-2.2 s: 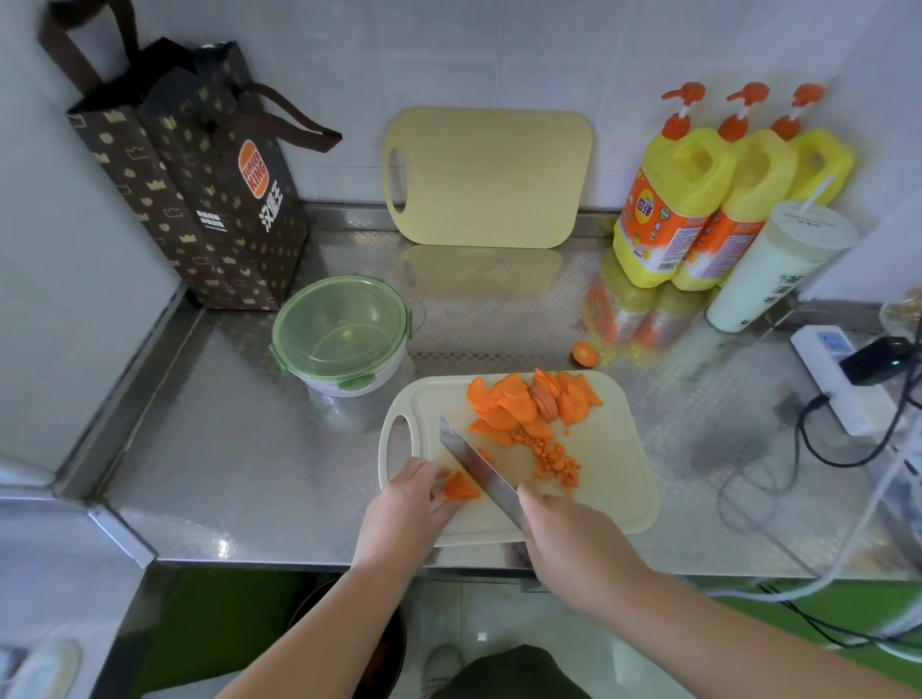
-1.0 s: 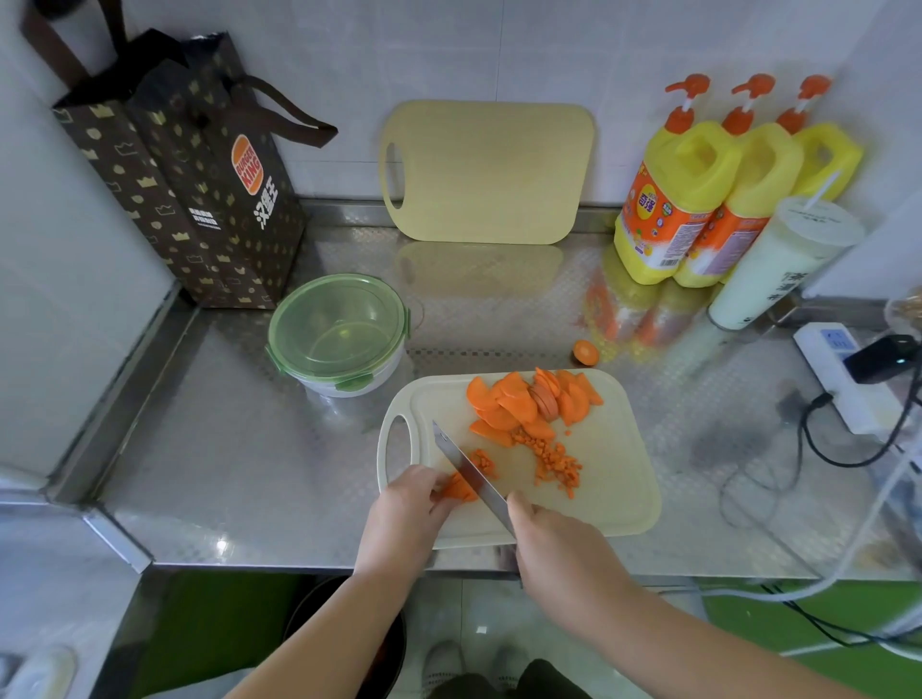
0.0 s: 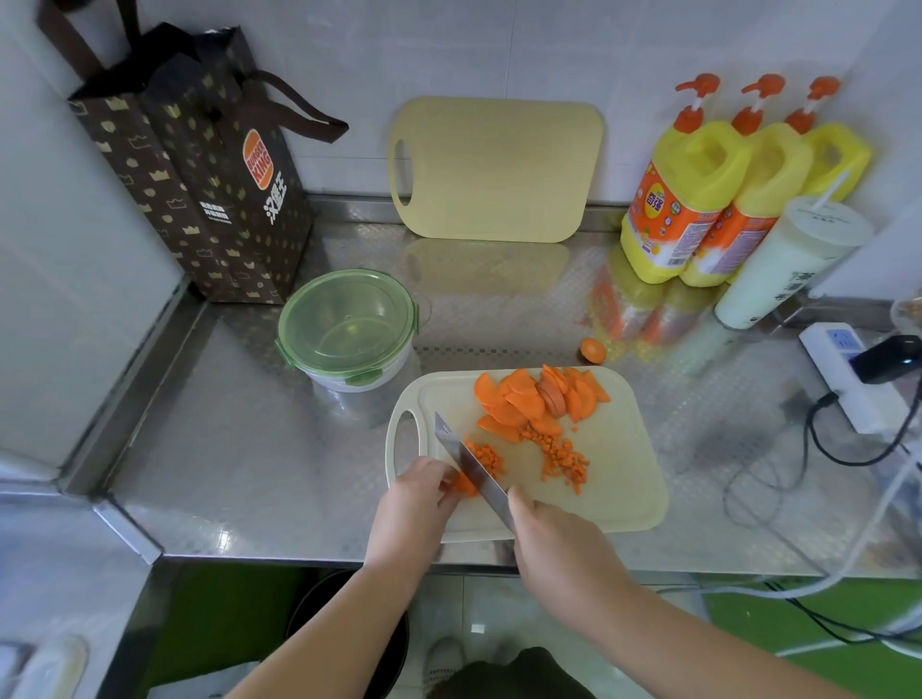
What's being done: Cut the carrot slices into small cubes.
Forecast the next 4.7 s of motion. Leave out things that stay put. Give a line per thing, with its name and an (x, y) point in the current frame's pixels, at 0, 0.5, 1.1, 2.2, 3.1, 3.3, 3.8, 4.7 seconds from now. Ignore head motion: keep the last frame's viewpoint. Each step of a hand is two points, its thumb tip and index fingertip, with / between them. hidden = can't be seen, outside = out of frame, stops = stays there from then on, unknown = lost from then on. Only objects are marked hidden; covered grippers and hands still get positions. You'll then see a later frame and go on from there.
kitchen knife with black handle: (483, 478) (479, 484) (478, 481) (476, 483) (490, 468) (473, 478) (523, 468) (598, 443)
left hand: (467, 482)/(463, 480) (461, 478)/(462, 482) (456, 484)/(461, 485) (456, 482)/(458, 482) (452, 483)/(457, 485) (430, 483)/(437, 479) (432, 472)/(436, 456) (520, 482)/(541, 421)
right hand: (512, 516)/(505, 468) (522, 527)/(503, 483) (517, 513)/(499, 462) (509, 515)/(497, 463) (520, 494)/(512, 461) (506, 507)/(494, 469) (547, 503)/(545, 500) (626, 463)/(632, 466)

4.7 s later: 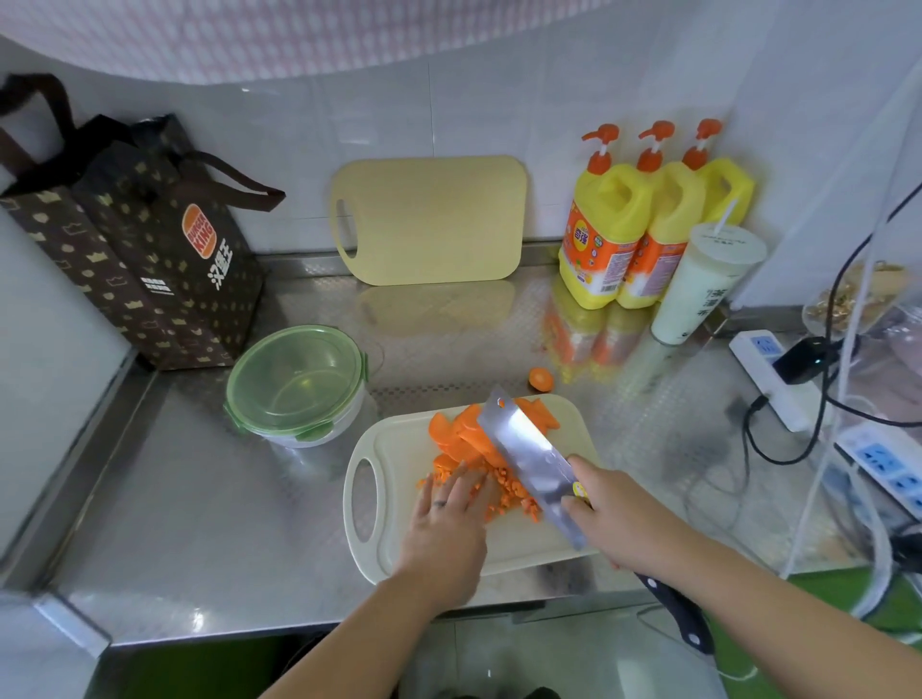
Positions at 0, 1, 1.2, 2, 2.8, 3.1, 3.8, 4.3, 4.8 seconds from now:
kitchen knife with black handle: (542, 473) (538, 517) (537, 513) (532, 501) (532, 400) (526, 378) (518, 370) (470, 402) (505, 405)
pile of diced carrot: (511, 494) (510, 484) (506, 487) (482, 476) (491, 489) (491, 489) (491, 489) (491, 489) (502, 492)
left hand: (477, 519)/(491, 455) (470, 476)/(505, 459) (478, 490)/(517, 481) (443, 454)/(462, 442) (457, 468)/(461, 465) (447, 429)/(467, 411) (426, 403)/(437, 400) (391, 564)/(419, 526) (458, 501)/(476, 495)
right hand: (569, 490)/(574, 492) (638, 554)/(590, 528) (632, 548)/(584, 522) (620, 544)/(571, 512) (567, 431)/(547, 416) (563, 415)/(542, 398) (557, 407)/(540, 401) (512, 430)/(490, 418) (547, 442)/(530, 426)

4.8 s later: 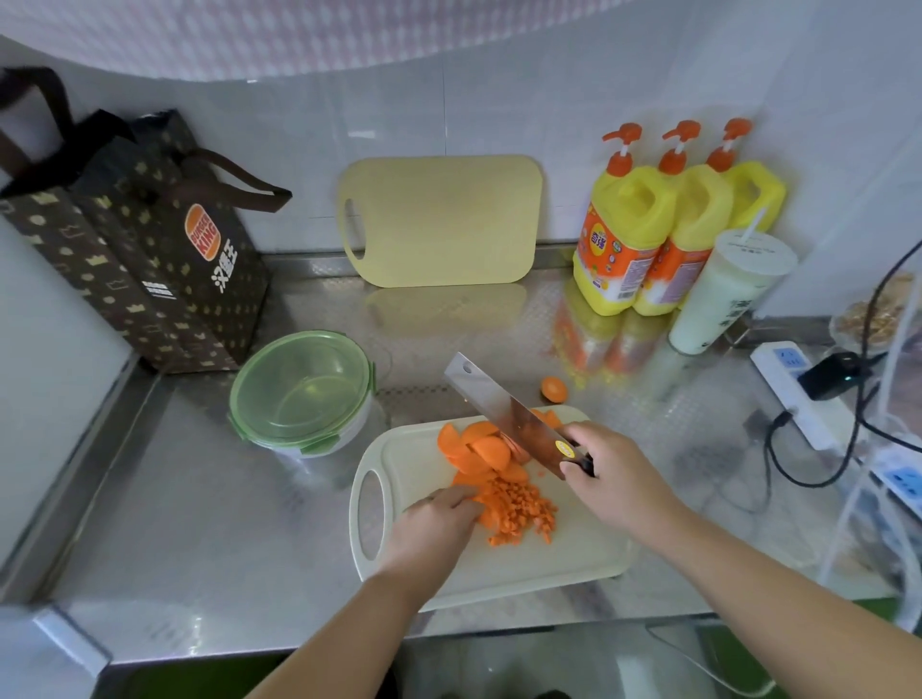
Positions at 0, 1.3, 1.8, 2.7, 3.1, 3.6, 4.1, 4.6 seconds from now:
kitchen knife with black handle: (519, 421) (513, 412) (528, 401) (515, 401) (488, 421) (504, 428) (531, 409) (540, 407)
left hand: (468, 518)/(487, 512) (465, 499)/(478, 497) (466, 461)/(465, 431) (424, 461)/(449, 455) (417, 538)/(440, 506) (445, 536)/(450, 485) (454, 460)/(473, 449) (471, 431)/(473, 413)
right hand: (562, 461)/(546, 444) (556, 450)/(532, 434) (570, 442)/(546, 427) (556, 441)/(536, 430) (534, 460)/(526, 458) (550, 467)/(534, 466) (575, 454)/(556, 441) (584, 451)/(566, 446)

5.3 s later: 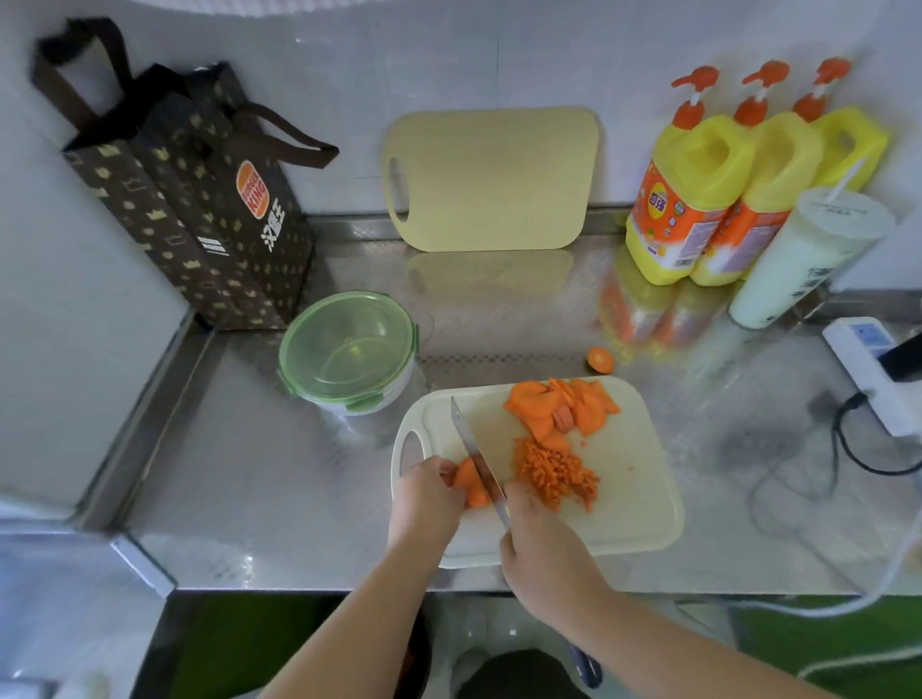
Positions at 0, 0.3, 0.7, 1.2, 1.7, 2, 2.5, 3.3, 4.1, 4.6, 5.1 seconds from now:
kitchen knife with black handle: (484, 468) (475, 470) (473, 467) (483, 467) (481, 464) (486, 467) (478, 461) (473, 466) (473, 461) stops
left hand: (467, 465)/(469, 478) (459, 474)/(457, 473) (459, 468)/(459, 467) (455, 470)/(454, 467) (464, 458)/(464, 473) (467, 475)/(459, 469) (472, 484)/(458, 461) (465, 465)/(454, 468) (465, 469)/(457, 470) stops
right hand: (500, 517)/(489, 485) (507, 523)/(489, 477) (507, 528)/(489, 474) (514, 503)/(495, 477) (498, 519)/(489, 473) (501, 511)/(491, 476) (497, 514)/(485, 485) (507, 523)/(487, 477) (497, 529)/(492, 473) (513, 530)/(494, 474) (493, 512)/(491, 475)

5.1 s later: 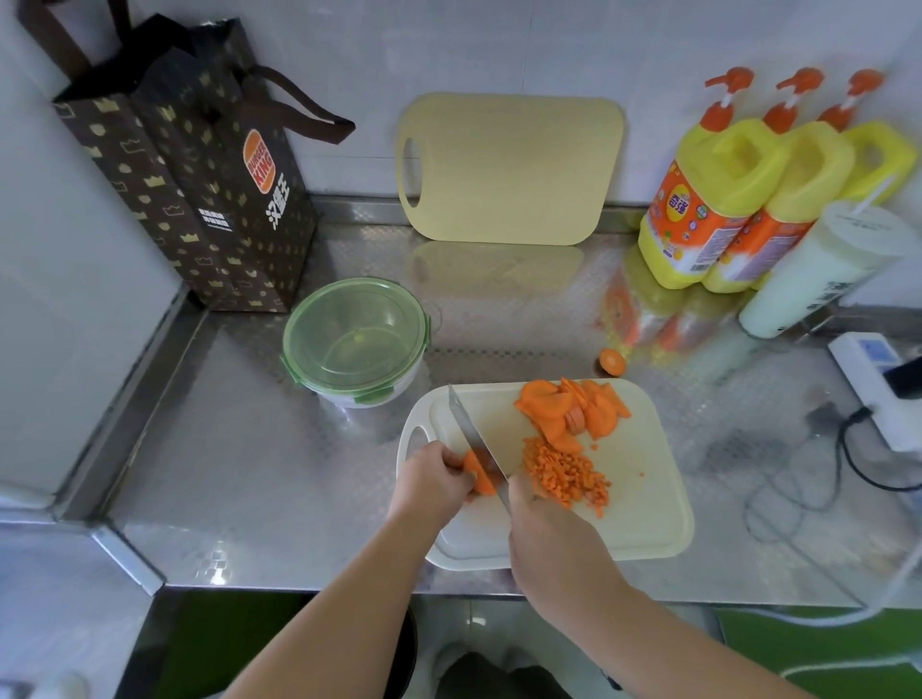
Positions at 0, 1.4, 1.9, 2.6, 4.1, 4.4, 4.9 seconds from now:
kitchen knife with black handle: (486, 457) (478, 462) (478, 461) (471, 457) (484, 453) (474, 465) (462, 456)
right hand: (507, 515)/(505, 477) (507, 522)/(500, 476) (498, 517)/(496, 480) (498, 525)/(492, 479) (517, 506)/(505, 481) (505, 531)/(498, 480) (489, 531)/(487, 490)

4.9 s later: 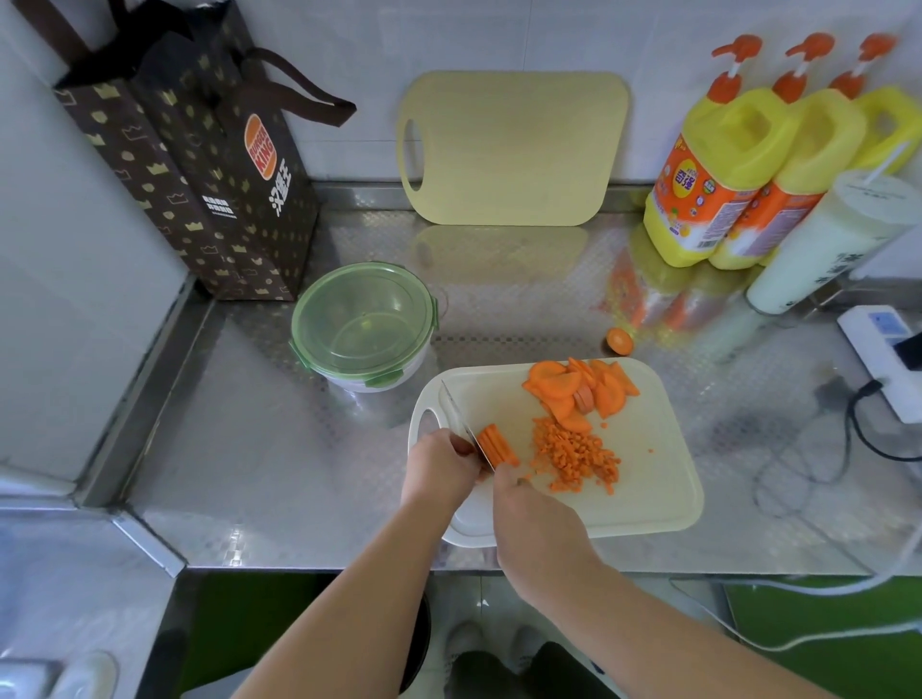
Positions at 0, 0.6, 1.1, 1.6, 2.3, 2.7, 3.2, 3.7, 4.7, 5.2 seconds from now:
kitchen knife with black handle: (473, 437) (508, 417) (554, 419) (540, 425) (523, 450) (521, 451) (498, 451) (523, 441) (517, 441) (510, 455)
small stack of half-round carrot slices: (494, 448) (496, 448) (497, 457) (494, 462) stops
left hand: (472, 457)/(480, 466) (463, 460)/(476, 472) (477, 444)/(506, 422) (493, 473)/(480, 435) (498, 471)/(486, 437) (499, 467)/(488, 436) (496, 465)/(477, 434) (507, 462)/(496, 438) (503, 463)/(494, 456) (496, 465)/(487, 452)
right hand: (501, 509)/(498, 469) (534, 459)/(525, 441) (578, 441)/(567, 417) (559, 449)/(557, 447) (549, 492)/(540, 470) (547, 497)/(535, 480) (565, 574)/(535, 482) (553, 479)/(541, 427) (537, 481)/(532, 438) (544, 505)/(536, 454)

